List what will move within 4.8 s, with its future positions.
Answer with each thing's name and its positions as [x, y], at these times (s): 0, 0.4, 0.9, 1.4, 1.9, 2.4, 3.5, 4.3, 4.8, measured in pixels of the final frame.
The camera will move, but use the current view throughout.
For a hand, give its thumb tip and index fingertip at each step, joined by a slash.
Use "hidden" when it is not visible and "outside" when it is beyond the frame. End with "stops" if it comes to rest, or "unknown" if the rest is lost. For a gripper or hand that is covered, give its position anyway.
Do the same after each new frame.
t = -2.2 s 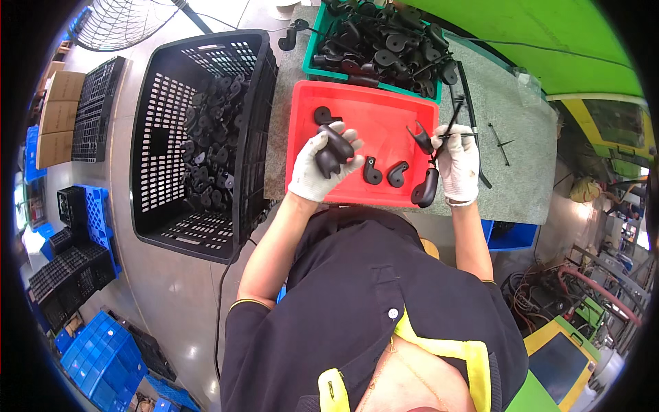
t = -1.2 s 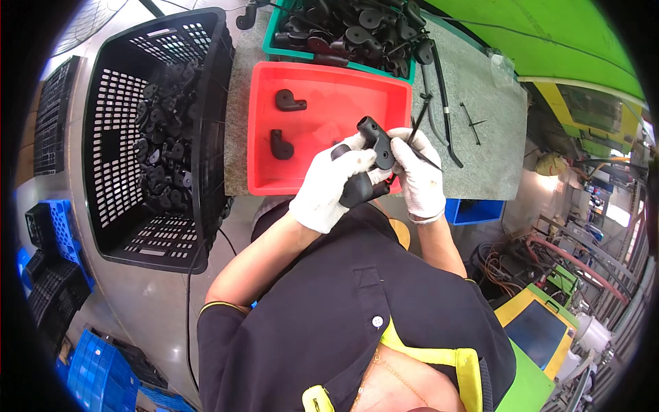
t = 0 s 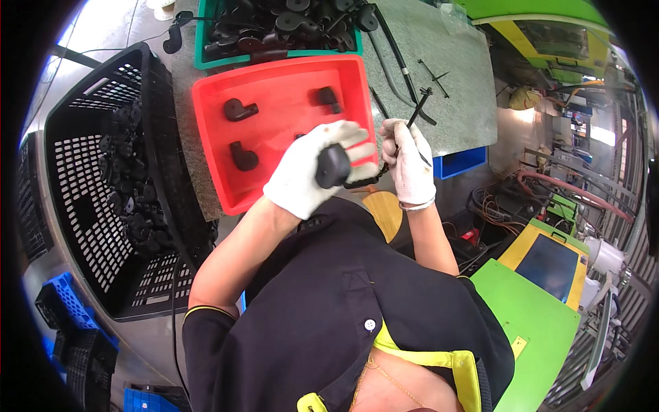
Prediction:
thin black plastic sprue: [411, 124] [406, 110] [367, 103] [367, 106] [433, 81] [444, 74] stops
thin black plastic sprue: hidden hidden hidden hidden hidden hidden [343, 30] [410, 126] [453, 168]
black plastic caster housing: [332, 166] hidden hidden hidden hidden hidden [259, 136] stops
black plastic caster housing: [359, 182] [332, 155] [304, 160] [289, 164] [246, 147] [275, 162] stops
black plastic caster housing: hidden hidden hidden hidden hidden hidden hidden [365, 124] [418, 174]
black plastic caster housing: hidden hidden hidden hidden hidden hidden hidden [428, 143] [469, 185]
left hand: [331, 122]/[351, 129] [335, 169]/[308, 107] [324, 170]/[317, 145] [329, 177]/[328, 158] [279, 152]/[261, 138] [284, 147]/[265, 123] [285, 146]/[263, 134] [358, 146]/[344, 97] [386, 188]/[386, 144]
right hand: [400, 122]/[387, 125] [398, 105]/[383, 111] [342, 113]/[328, 112] [332, 114]/[318, 113] [420, 91]/[423, 82] [371, 113]/[361, 102] [355, 30]/[349, 26] [418, 157]/[399, 152] [463, 184]/[444, 187]

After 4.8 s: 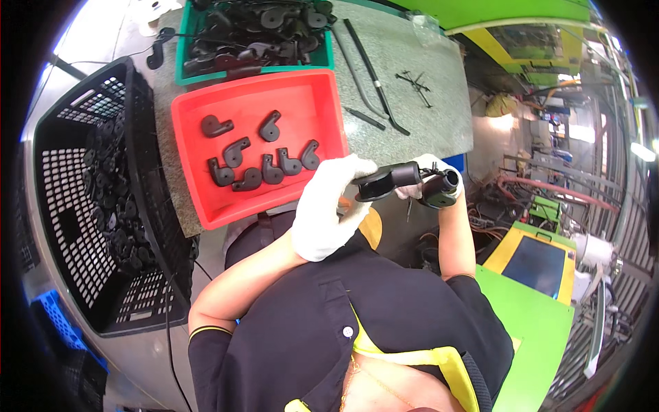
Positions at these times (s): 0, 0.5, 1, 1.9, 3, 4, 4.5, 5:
long bent black tube: [375, 79] [375, 79] [375, 79] [375, 79] [375, 79] [375, 79] [386, 80] [353, 105]
thin black plastic sprue: [424, 173] [431, 185] [289, 144] [301, 89] [365, 81] [415, 86] stops
black plastic caster housing: [387, 180] [395, 182] [259, 140] [223, 130] [223, 130] [223, 130] [223, 130] hidden
black plastic caster housing: [441, 188] [445, 206] [306, 174] [305, 137] [329, 154] [266, 152] [248, 141] [220, 121]
black plastic caster housing: hidden hidden hidden [274, 154] [285, 151] [272, 186] [256, 181] [235, 170]
left hand: [356, 196]/[351, 150] [383, 206]/[375, 152] [284, 150]/[266, 131] [274, 133]/[282, 138] [292, 163]/[292, 147] [276, 160]/[271, 149] [257, 148]/[245, 133] [224, 130]/[211, 114]
right hand: [434, 187]/[417, 193] [458, 210]/[418, 201] [286, 145]/[284, 138] [298, 88]/[293, 100] [343, 91]/[331, 101] [384, 87]/[391, 85] [380, 86]/[383, 90] [396, 130]/[387, 132]

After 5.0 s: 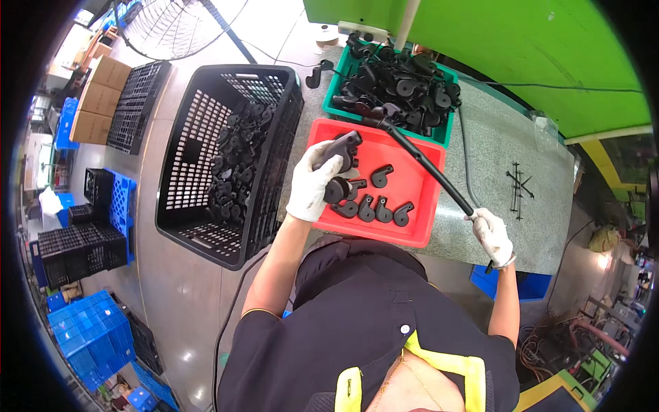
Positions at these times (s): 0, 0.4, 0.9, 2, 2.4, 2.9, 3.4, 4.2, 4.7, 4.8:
long bent black tube: [443, 181] [424, 192] [431, 204] [473, 195] [527, 206] [536, 222] [551, 252] [489, 269] [482, 270] [481, 271]
black plastic caster housing: [340, 150] [324, 162] [320, 192] [356, 163] [421, 136] [443, 151] [473, 166] [421, 200] [412, 207] [411, 208]
black plastic caster housing: [336, 190] [309, 202] [285, 225] [312, 202] [360, 177] [376, 188] [402, 195] hidden hidden hidden
left hand: [339, 157]/[337, 144] [316, 170]/[317, 150] [311, 196]/[320, 177] [349, 176]/[358, 150] [415, 148]/[421, 122] [431, 165]/[435, 136] [459, 178]/[467, 150] [405, 187]/[419, 176] [392, 188]/[406, 185] [389, 191]/[405, 186]
right hand: [477, 219]/[469, 218] [473, 221]/[466, 222] [492, 212]/[492, 218] [531, 217]/[532, 227] [565, 241]/[562, 250] [571, 261]/[565, 268] [574, 290]/[571, 293] [511, 299]/[520, 296] stops

